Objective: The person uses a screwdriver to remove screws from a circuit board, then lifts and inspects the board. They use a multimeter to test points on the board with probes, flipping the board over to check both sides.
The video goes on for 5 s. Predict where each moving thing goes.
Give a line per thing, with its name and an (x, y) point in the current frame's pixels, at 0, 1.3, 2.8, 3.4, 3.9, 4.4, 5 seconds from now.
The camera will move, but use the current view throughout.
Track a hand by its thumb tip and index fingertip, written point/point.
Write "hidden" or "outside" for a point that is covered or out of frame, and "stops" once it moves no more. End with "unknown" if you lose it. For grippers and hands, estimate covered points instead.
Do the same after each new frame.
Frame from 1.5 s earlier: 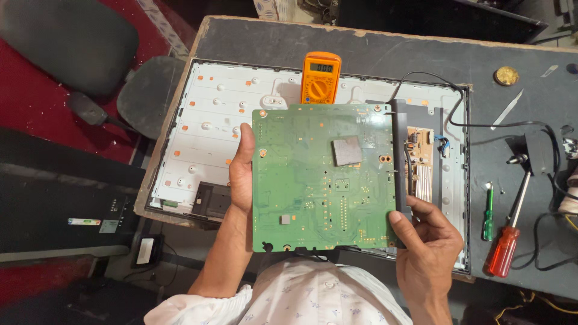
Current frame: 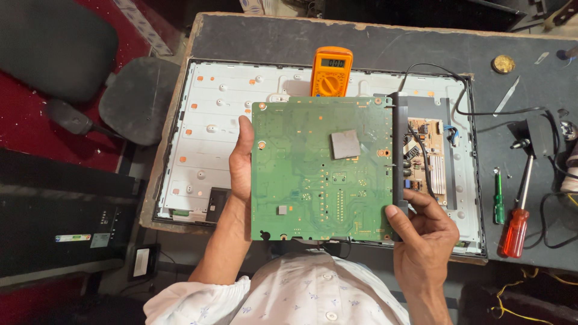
green main circuit board: (324, 170) (334, 168) (331, 178) (328, 178) (332, 161) (332, 168) (296, 186)
left hand: (241, 119)/(296, 112) (253, 115)/(306, 112) (267, 127)/(291, 129) (264, 126)/(290, 129) (290, 138)/(311, 126) (350, 177)/(324, 102) (232, 189)/(232, 154)
right hand: (391, 211)/(401, 192) (391, 207)/(398, 191) (390, 215)/(401, 199) (388, 215)/(398, 199) (312, 224)/(368, 158) (369, 210)/(362, 175) (356, 217)/(341, 180)

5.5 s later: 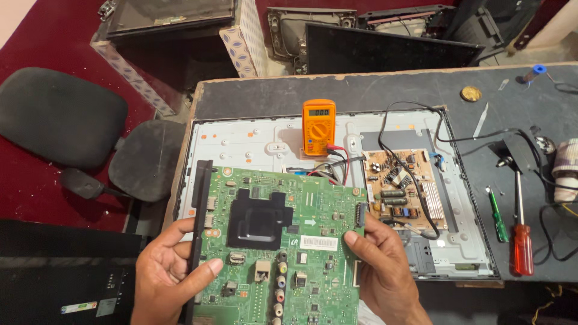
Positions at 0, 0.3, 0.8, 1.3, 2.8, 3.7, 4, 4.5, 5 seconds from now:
green main circuit board: (278, 253) (279, 254) (283, 259) (282, 260) (287, 255) (308, 250) (309, 247) (316, 243) (312, 243)
left hand: (215, 264)/(213, 222) (215, 268)/(216, 223) (217, 271)/(218, 229) (219, 274)/(220, 232) (233, 264)/(230, 228) (258, 256)/(255, 224) (282, 230)/(263, 217) (301, 220)/(264, 218) (292, 220)/(266, 213)
right hand: (351, 236)/(333, 221) (353, 238)/(335, 220) (356, 244)/(336, 225) (354, 246)/(335, 228) (351, 242)/(338, 223) (356, 232)/(350, 219) (358, 234)/(354, 218) stops

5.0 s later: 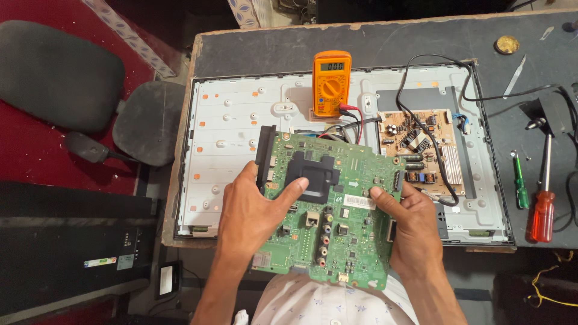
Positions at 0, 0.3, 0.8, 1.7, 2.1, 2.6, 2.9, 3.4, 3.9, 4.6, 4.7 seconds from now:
left hand: (306, 184)/(278, 178) (296, 189)/(288, 173) (286, 180)/(296, 177) (275, 169)/(291, 188) (268, 168)/(292, 176) (265, 168)/(293, 168) (268, 169)/(292, 174) (276, 172)/(299, 170) (312, 189)/(326, 171) (301, 198)/(309, 176) (284, 195)/(300, 177)
right hand: (375, 193)/(371, 180) (379, 189)/(373, 178) (387, 190)/(381, 178) (388, 190)/(382, 179) (390, 190)/(382, 180) (390, 190)/(382, 181) (390, 191)/(382, 181) (387, 189)/(379, 180) (346, 192)/(332, 187) (346, 195)/(336, 188) (365, 188)/(358, 179)

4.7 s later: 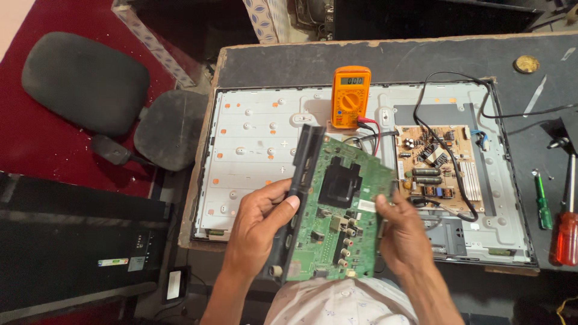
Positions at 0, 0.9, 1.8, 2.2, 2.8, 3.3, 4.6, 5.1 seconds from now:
green main circuit board: (338, 209) (335, 219) (332, 218) (321, 215) (250, 172) (254, 169) (259, 164) (259, 164)
left hand: (298, 200)/(313, 183) (296, 210)/(301, 198) (294, 201)/(291, 191) (279, 197)/(282, 191) (220, 164)/(221, 161) (222, 162)/(214, 161) (344, 75)/(351, 59) (342, 75)/(349, 59)
right hand: (376, 198)/(369, 188) (383, 204)/(374, 190) (379, 204)/(375, 187) (375, 202)/(371, 186) (370, 187)/(371, 176) (347, 164)/(350, 157) (349, 100)/(352, 100) (346, 97)/(353, 104)

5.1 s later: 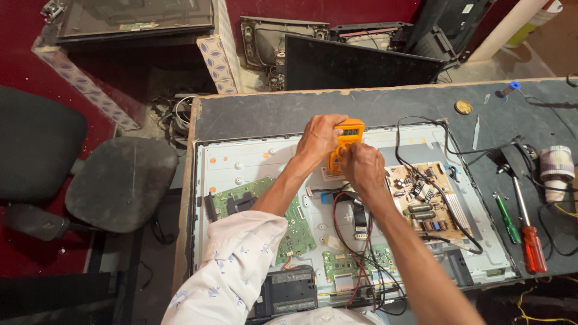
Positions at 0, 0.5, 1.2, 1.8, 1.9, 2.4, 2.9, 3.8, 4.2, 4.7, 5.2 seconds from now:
red-tipped test probe: hidden hidden hidden (367, 201) (367, 202) (383, 235) (306, 294) (315, 298) (318, 300) (322, 298) (342, 250)
black-tipped test probe: hidden hidden hidden (366, 204) (365, 205) (377, 236) (273, 312) (229, 315) (234, 314) (237, 315) (200, 281)
left hand: (340, 130)/(345, 116) (342, 131)/(346, 117) (341, 131)/(345, 117) (337, 137)/(336, 111) (335, 139)/(329, 110) (281, 205)/(279, 182) (275, 292)/(276, 270) (245, 302)/(250, 285) (249, 302)/(253, 286) (252, 303)/(256, 289) (210, 266)/(212, 251)
right hand: (345, 150)/(352, 155) (374, 153)/(375, 154) (344, 152)/(348, 156) (372, 206)/(377, 195) (367, 207)/(373, 203) (378, 229)/(373, 216) (298, 308)/(289, 290) (294, 300)/(289, 291) (298, 298)/(291, 291) (302, 298)/(296, 290) (320, 259)/(317, 246)

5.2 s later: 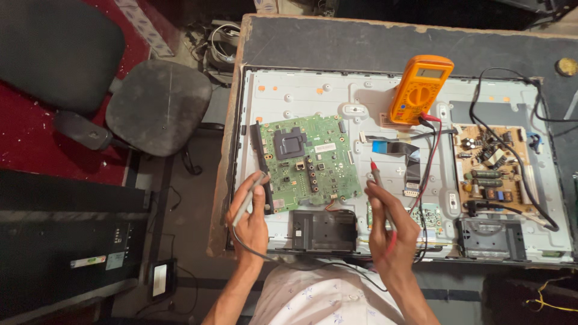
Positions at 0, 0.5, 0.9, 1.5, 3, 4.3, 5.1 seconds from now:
green main circuit board: (307, 162) (303, 164) (300, 166) (295, 162) stops
red-tipped test probe: (384, 199) (362, 173) (363, 183) (359, 171) (363, 161) (363, 159) (355, 158)
black-tipped test probe: (247, 200) (249, 180) (242, 162) (277, 152) (283, 150) (238, 164) (250, 163)
left hand: (260, 187)/(260, 174) (259, 168)/(261, 157) (252, 148)/(253, 139) (294, 139)/(290, 129) (302, 146)/(301, 141) (250, 153)/(247, 143) (257, 155)/(255, 141)
right hand: (374, 199)/(372, 186) (347, 182)/(355, 165) (344, 195)/(351, 179) (350, 176)/(353, 162) (353, 154)/(352, 148) (352, 151)/(354, 145) (346, 148)/(348, 139)

